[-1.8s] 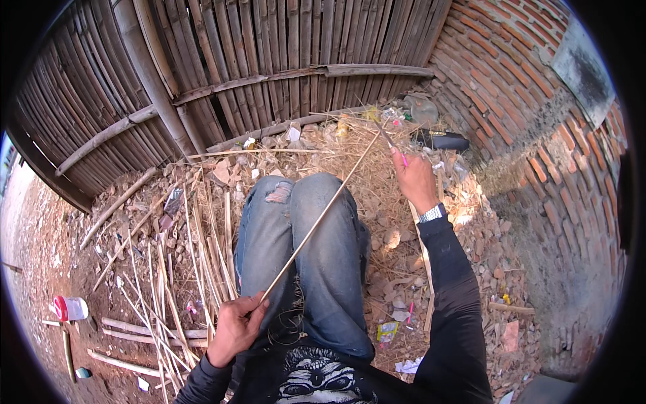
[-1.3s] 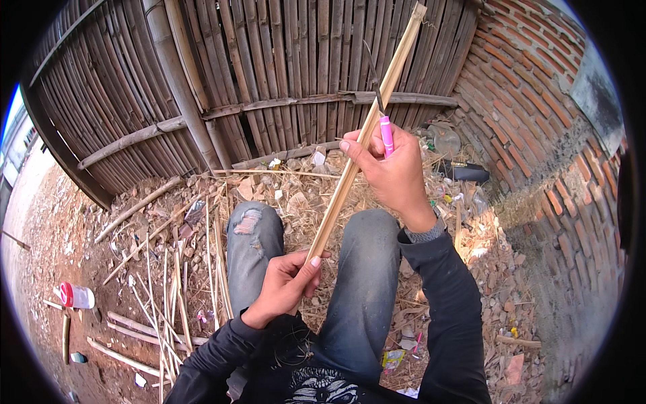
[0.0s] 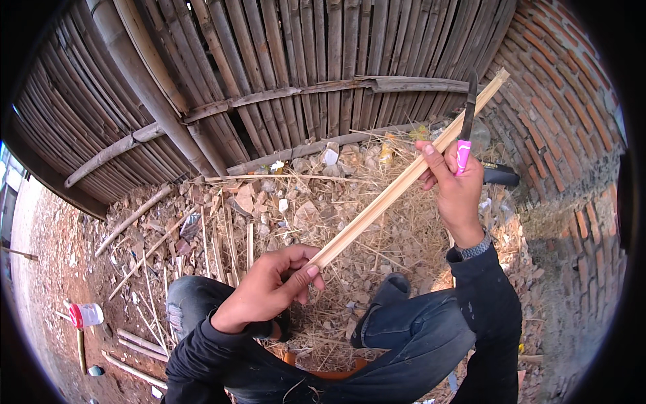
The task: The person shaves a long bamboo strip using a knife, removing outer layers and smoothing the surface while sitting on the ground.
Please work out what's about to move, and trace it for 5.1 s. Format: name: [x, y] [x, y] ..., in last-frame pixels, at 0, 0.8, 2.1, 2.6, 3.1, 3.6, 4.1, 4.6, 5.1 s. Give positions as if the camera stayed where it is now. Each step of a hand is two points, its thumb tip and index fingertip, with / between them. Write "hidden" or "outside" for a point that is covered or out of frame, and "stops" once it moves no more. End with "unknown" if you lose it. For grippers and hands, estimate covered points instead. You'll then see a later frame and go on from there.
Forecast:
knife with pink handle: [465, 136] [462, 136] [454, 139] [416, 160] [376, 204] [396, 184] [394, 186] [396, 174] [463, 146]
long bamboo strip: [402, 184] [400, 186] [400, 177] [388, 174] [370, 170] [374, 175] [365, 197] [355, 204] [361, 224]
left hand: [317, 270]/[327, 259] [311, 262]/[320, 265] [327, 279]/[328, 284] [328, 276]/[323, 279] [330, 280]/[323, 277] [331, 285]/[327, 278] [343, 281]/[338, 249] [352, 263]/[356, 233] [343, 274]/[338, 239]
right hand: [429, 145]/[450, 169] [426, 148]/[450, 172] [412, 159]/[433, 177] [381, 193]/[402, 204] [357, 231]/[364, 222] [362, 217]/[373, 214] [360, 219]/[369, 221] [359, 217]/[398, 220] [406, 166]/[435, 189]

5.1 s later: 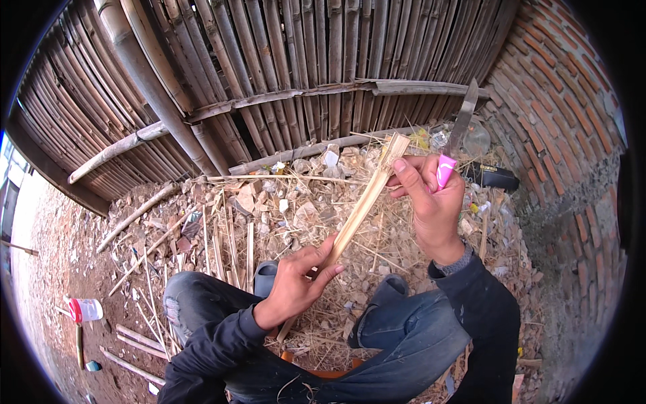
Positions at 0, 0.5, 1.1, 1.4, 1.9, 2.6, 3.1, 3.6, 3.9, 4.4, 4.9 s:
knife with pink handle: [453, 144] [409, 164] [353, 203] [351, 202] [350, 201] [365, 182] [361, 195] [400, 166] [394, 181] [461, 179] [390, 194]
long bamboo strip: [355, 220] [341, 238] [322, 254] [323, 254] [322, 253] [333, 243] [309, 235] [326, 244] [319, 234] [339, 291] hidden
left hand: [339, 270]/[334, 236] [332, 249]/[326, 216] [315, 233]/[313, 222] [314, 233]/[312, 226] [311, 230]/[309, 224] [333, 248]/[332, 230] [292, 214]/[288, 207] [322, 234]/[321, 227] [313, 221]/[313, 214] outside/[369, 359] [361, 313]/[395, 256]
right hand: [398, 164]/[427, 186] [365, 198]/[401, 210] [326, 238]/[332, 232] [326, 237]/[333, 231] [325, 233]/[339, 229] [344, 216]/[375, 219] [333, 226]/[356, 223] [353, 200]/[394, 211] [366, 214]/[383, 203] [464, 202]/[473, 199] [398, 218]/[412, 220]

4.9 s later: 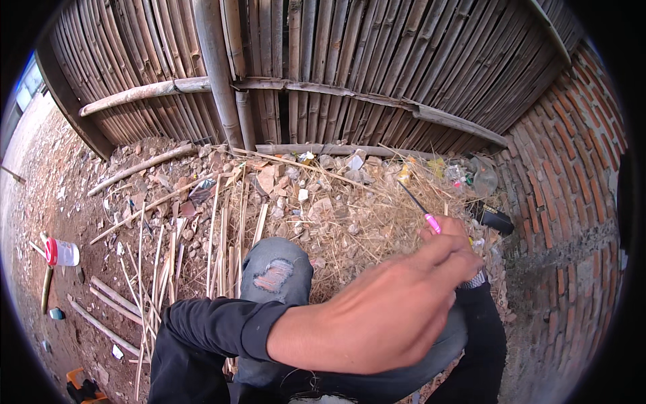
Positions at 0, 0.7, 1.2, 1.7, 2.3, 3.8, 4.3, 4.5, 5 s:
knife with pink handle: [424, 210] [397, 229] [400, 230] [403, 232] [403, 230] [407, 183] [406, 212] [376, 225] [469, 180]
pale bamboo strip: [260, 224] [260, 224] [260, 224] [260, 224] [230, 243] [422, 197] [397, 183] [406, 186] [395, 177]
left hand: [423, 299]/[456, 256] [246, 302]/[237, 287] [245, 280]/[242, 276] [249, 291]/[243, 279] [224, 279]/[220, 272] [354, 258]/[346, 257] [348, 227]/[342, 240] [359, 231]/[353, 241] [336, 233]/[331, 245]
right hand: [426, 232]/[436, 236] [410, 249]/[417, 248] [407, 250]/[418, 247] [409, 252]/[419, 250] [411, 250]/[419, 249] [384, 214]/[372, 217] [414, 225]/[413, 239] [382, 240]/[387, 252] [461, 187]/[460, 207]

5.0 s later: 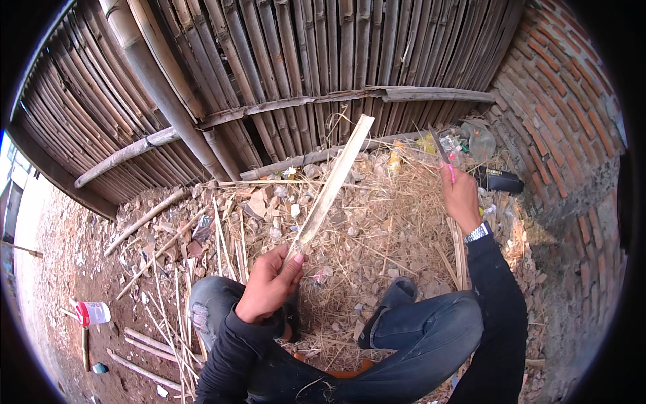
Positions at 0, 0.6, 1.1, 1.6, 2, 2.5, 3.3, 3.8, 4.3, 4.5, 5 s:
knife with pink handle: [444, 157] [366, 181] [392, 167] [371, 187] [378, 173] [338, 223] [373, 220] [348, 255] [353, 247] [413, 176] [424, 165]
pale bamboo strip: [329, 192] [338, 209] [354, 213] [356, 213] [345, 204] [352, 204] [334, 201] [330, 201] [331, 205] [340, 204] [346, 206]
left hand: [303, 253]/[303, 265] [314, 264]/[309, 275] [311, 261]/[321, 279] [317, 261]/[323, 280] [307, 258]/[311, 278] [313, 259]/[318, 278] [304, 265]/[309, 268] [302, 263]/[303, 273] [303, 268]/[302, 282] [306, 272]/[307, 284] [308, 277]/[316, 280]
right hand: [435, 167]/[441, 187] [373, 201]/[388, 217] [407, 181]/[404, 196] [388, 188]/[398, 214] [389, 184]/[393, 213] [363, 216]/[374, 240] [379, 235]/[402, 250] [352, 265]/[381, 273] [361, 255]/[387, 264] [411, 191]/[427, 215] [422, 179]/[437, 207]

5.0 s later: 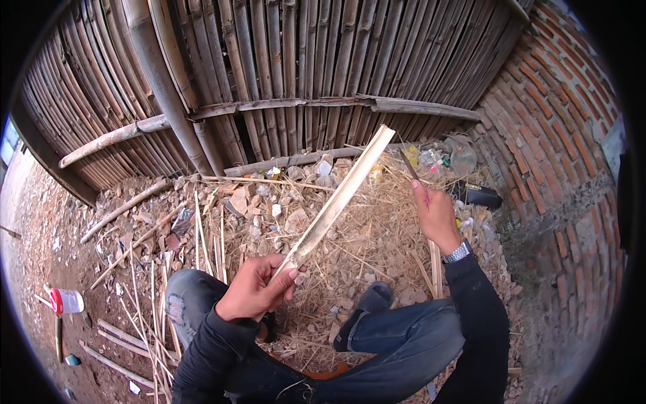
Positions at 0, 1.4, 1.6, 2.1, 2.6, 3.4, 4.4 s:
knife with pink handle: [412, 172] [379, 200] [380, 197] [394, 172] [389, 207] [393, 210] [401, 192]
pale bamboo strip: [334, 205] [330, 211] [332, 215] [328, 216] [334, 218] [331, 221] [336, 224]
left hand: [295, 270]/[302, 274] [298, 271]/[302, 274] [297, 274]/[301, 276] [295, 278]/[298, 283] [296, 281]/[289, 295] [294, 283]/[287, 298] [297, 282]/[293, 296]
right hand: [409, 184]/[421, 212] [383, 211]/[399, 232] [378, 211]/[396, 230] [396, 186]/[412, 208] [392, 214]/[411, 235] [398, 213]/[419, 236] [407, 207]/[404, 214]

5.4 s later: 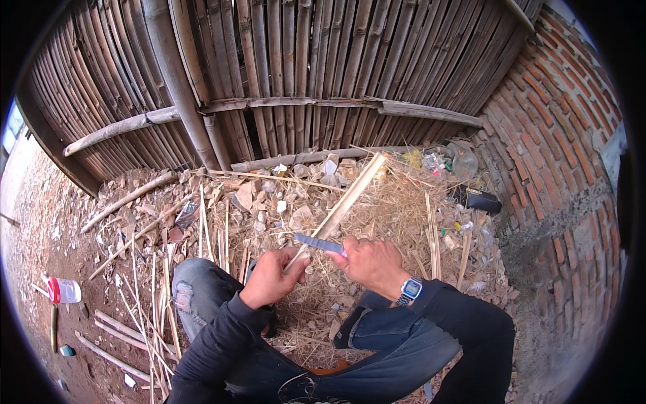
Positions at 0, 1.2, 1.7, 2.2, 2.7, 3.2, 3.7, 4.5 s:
knife with pink handle: [325, 245] [386, 188] [311, 259] [376, 191] [436, 169] [386, 193] [376, 195] [374, 190]
pale bamboo strip: [337, 212] [337, 237] [330, 229] [324, 235] [331, 235] [334, 238] [339, 237] [332, 235]
left hand: [308, 263]/[302, 274] [299, 286]/[291, 302] [293, 281]/[287, 284] [291, 283]/[284, 288] [291, 288]/[285, 299] [300, 286]/[298, 297] stops
right hand: [331, 255]/[357, 251] [386, 197]/[401, 208] [320, 266]/[343, 275] [367, 210]/[384, 222] [425, 177]/[434, 194] [397, 198]/[399, 214] [383, 205]/[389, 216] [382, 202]/[387, 216]

